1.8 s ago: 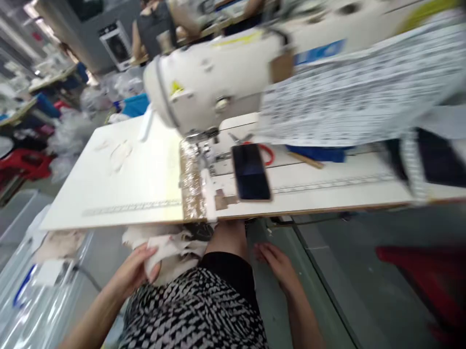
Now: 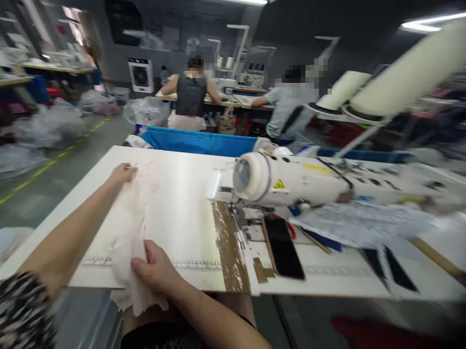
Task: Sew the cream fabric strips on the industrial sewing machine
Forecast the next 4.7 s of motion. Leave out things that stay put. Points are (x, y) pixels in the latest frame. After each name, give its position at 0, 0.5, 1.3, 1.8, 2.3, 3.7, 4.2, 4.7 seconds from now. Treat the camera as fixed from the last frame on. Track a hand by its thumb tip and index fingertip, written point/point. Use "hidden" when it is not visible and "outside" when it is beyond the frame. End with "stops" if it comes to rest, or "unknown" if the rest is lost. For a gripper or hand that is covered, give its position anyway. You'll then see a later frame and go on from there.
bunch of cream fabric pieces: (138, 221) (131, 228) (131, 218) (133, 222) (134, 220) (136, 208) stops
smartphone in a pink case: (283, 247) (279, 241) (278, 237) (272, 250) (264, 251) (283, 234) stops
left hand: (140, 169)/(136, 168) (148, 214)/(155, 201) (126, 193)/(128, 183) (134, 222)/(135, 208) (132, 220)/(133, 206) (143, 242)/(146, 231) (136, 250)/(132, 239) (130, 228)/(135, 226)
right hand: (129, 262)/(131, 252) (262, 244)/(288, 240) (271, 250)/(289, 240) (267, 264)/(289, 252) (262, 265)/(279, 252) (320, 248)/(317, 239) unknown

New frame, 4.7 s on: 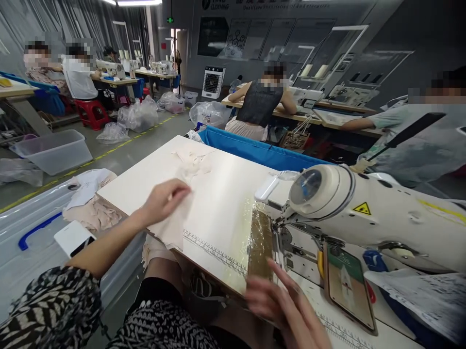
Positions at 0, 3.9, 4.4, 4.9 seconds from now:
sheer cream fabric strip: hidden (280, 290) (284, 289) (287, 283)
left hand: (185, 191)/(187, 193) (277, 265)/(279, 249) stops

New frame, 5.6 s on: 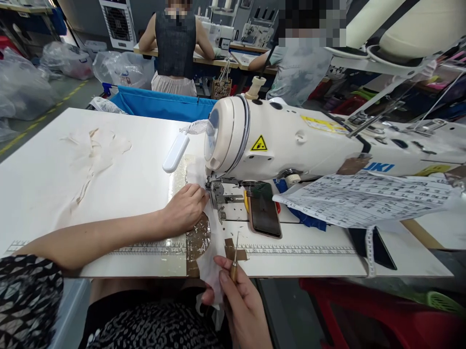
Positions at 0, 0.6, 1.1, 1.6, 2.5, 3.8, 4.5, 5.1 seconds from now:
sheer cream fabric strip: (213, 238) (213, 233) (211, 234) (215, 236) (200, 241) (210, 218) stops
wooden-handled awl: (234, 265) (238, 270) (239, 275) (240, 288) (205, 267) (220, 217) stops
left hand: (203, 204)/(206, 198) (202, 202)/(206, 197) (202, 208)/(210, 201) (203, 215)/(211, 205) (205, 190)/(204, 191) (208, 190)/(205, 194) stops
right hand: (222, 266)/(214, 258) (227, 267)/(219, 263) (229, 271)/(218, 267) (231, 286)/(220, 277) (208, 281)/(197, 258) (223, 222)/(217, 210) stops

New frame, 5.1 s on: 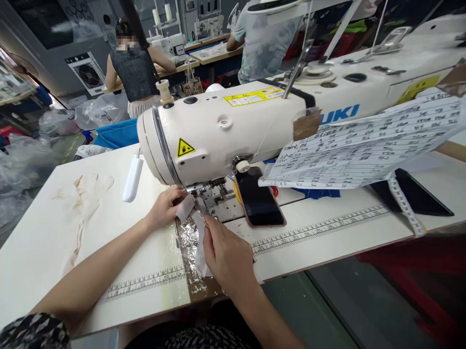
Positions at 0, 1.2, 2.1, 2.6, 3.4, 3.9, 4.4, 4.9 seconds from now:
sheer cream fabric strip: (198, 229) (198, 227) (204, 242) (212, 257) (214, 258) (209, 253) (204, 251) (198, 250)
wooden-handled awl: (206, 222) (205, 219) (218, 265) (226, 272) (238, 285) (226, 257) (219, 245) (210, 235)
left hand: (191, 199)/(189, 202) (191, 201)/(190, 200) (186, 207)/(195, 208) (189, 220)/(199, 209) (186, 220)/(198, 209) (187, 211)/(197, 210) (185, 209)/(195, 207) (184, 208)/(192, 206)
right hand: (210, 228)/(203, 216) (209, 226)/(203, 215) (222, 271)/(215, 265) unknown

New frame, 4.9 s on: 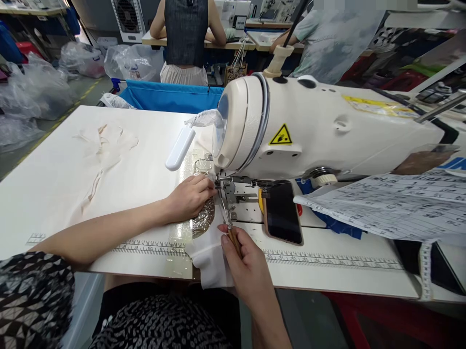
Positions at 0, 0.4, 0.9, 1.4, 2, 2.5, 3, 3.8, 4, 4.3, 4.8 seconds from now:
sheer cream fabric strip: (213, 238) (211, 236) (207, 229) (210, 225) (207, 218) stops
wooden-handled awl: (230, 229) (228, 225) (227, 228) (235, 241) (228, 219) (228, 216) stops
left hand: (210, 194)/(215, 195) (209, 199)/(216, 197) (208, 200)/(216, 194) (215, 188)/(211, 193) (217, 189)/(213, 192) (217, 188)/(214, 193) (217, 189)/(213, 192) (221, 188)/(213, 191) (222, 188)/(213, 191) (221, 188)/(213, 191) (212, 189)/(213, 189)
right hand: (224, 233)/(219, 228) (223, 229)/(217, 223) (224, 232)/(218, 220) (233, 248)/(227, 230) (232, 223)/(227, 212) stops

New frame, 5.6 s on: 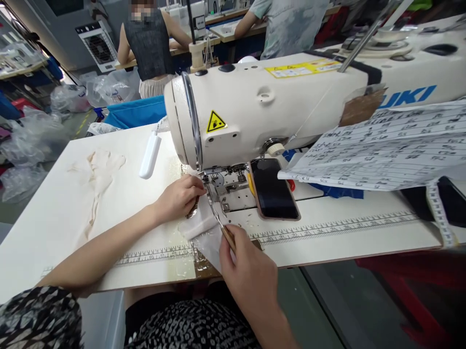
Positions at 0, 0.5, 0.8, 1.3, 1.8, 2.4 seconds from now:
sheer cream fabric strip: (204, 225) (208, 236) (210, 236) (214, 235) (209, 226) (200, 222)
wooden-handled awl: (224, 230) (232, 255) (231, 249) (227, 241) (219, 231) (214, 224)
left hand: (197, 192)/(206, 195) (200, 209)/(210, 194) (204, 211)/(210, 194) (208, 221)/(213, 201) (207, 221)/(211, 202) (196, 200)/(204, 189)
right hand: (228, 236)/(224, 229) (237, 265)/(231, 255) (239, 260)/(232, 251) (234, 249)/(228, 244) (223, 238)/(220, 233) (217, 230)/(215, 228)

